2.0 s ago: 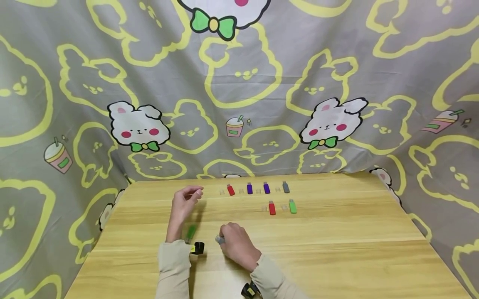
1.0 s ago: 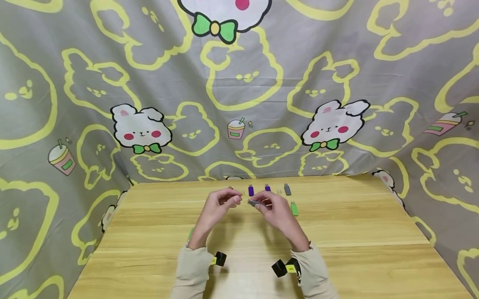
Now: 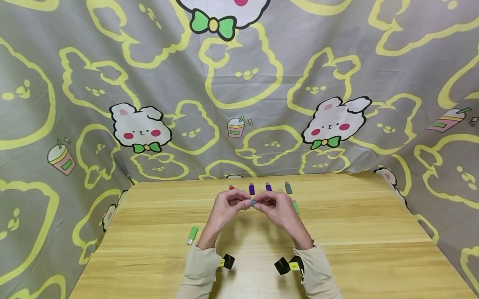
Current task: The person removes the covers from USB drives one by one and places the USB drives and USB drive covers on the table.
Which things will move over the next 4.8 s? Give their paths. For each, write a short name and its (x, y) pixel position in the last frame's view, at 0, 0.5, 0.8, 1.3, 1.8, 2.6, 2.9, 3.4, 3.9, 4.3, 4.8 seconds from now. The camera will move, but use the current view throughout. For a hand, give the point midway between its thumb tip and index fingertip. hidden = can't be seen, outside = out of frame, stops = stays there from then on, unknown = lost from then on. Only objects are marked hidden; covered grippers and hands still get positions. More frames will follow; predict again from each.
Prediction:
gray USB drive: (254, 203) (254, 203) (255, 203) (256, 204) (273, 197) (252, 209) (253, 211) stops
clear USB cover: (249, 201) (249, 201) (249, 201) (249, 200) (234, 196) (234, 201) (235, 201) (238, 206) (248, 211) stops
left hand: (251, 201) (251, 202) (251, 202) (248, 200) (234, 197) (234, 203) (235, 205) (238, 207) (249, 210) (250, 211) (238, 200)
right hand: (254, 205) (255, 205) (255, 206) (258, 205) (273, 198) (253, 207) (253, 210) (258, 207) (280, 198) (287, 199) (281, 198)

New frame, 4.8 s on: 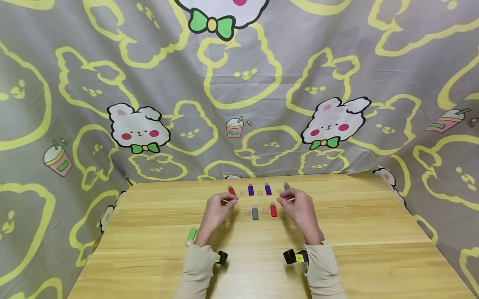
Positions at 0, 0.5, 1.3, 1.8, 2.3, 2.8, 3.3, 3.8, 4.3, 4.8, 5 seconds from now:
green USB drive: (192, 234) (192, 234) (190, 234) (191, 237) (204, 226) (236, 208) (242, 203) stops
clear USB cover: (189, 243) (189, 243) (187, 242) (187, 243) (198, 228) (228, 207) (237, 201) stops
left hand: (237, 201) (190, 185) (162, 199) (161, 199) (174, 195) (210, 194) (234, 201) (239, 204) stops
right hand: (280, 199) (248, 203) (189, 232) (190, 241) (202, 231) (231, 210) (242, 204) (242, 206) stops

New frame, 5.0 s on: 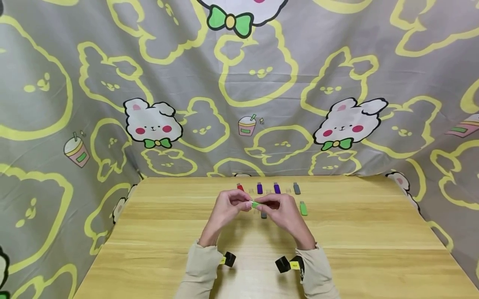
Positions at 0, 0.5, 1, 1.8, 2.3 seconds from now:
green USB drive: (255, 204) (274, 198) (251, 205) (243, 212) (244, 212)
clear USB cover: (249, 203) (225, 196) (225, 201) (229, 209) (232, 211)
left hand: (252, 204) (226, 195) (225, 202) (228, 210) (232, 212)
right hand: (256, 206) (274, 199) (252, 204) (243, 210) (257, 201)

